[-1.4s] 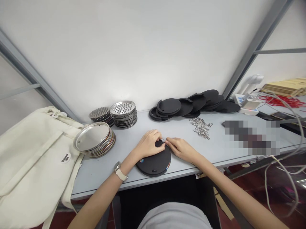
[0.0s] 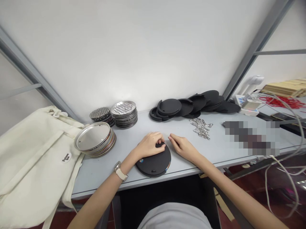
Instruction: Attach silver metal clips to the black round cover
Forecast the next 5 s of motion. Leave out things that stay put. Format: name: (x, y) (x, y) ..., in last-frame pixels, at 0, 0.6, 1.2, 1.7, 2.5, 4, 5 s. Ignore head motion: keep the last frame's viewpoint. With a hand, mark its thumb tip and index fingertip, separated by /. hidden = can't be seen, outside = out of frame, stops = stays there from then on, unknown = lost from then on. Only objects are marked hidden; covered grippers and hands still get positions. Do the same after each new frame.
right hand: (170, 139)/(172, 145) (167, 143)/(166, 146) (167, 143)/(168, 148) (168, 142)/(169, 146) (168, 142)/(169, 146) (167, 144)/(168, 149) (168, 144)/(170, 149)

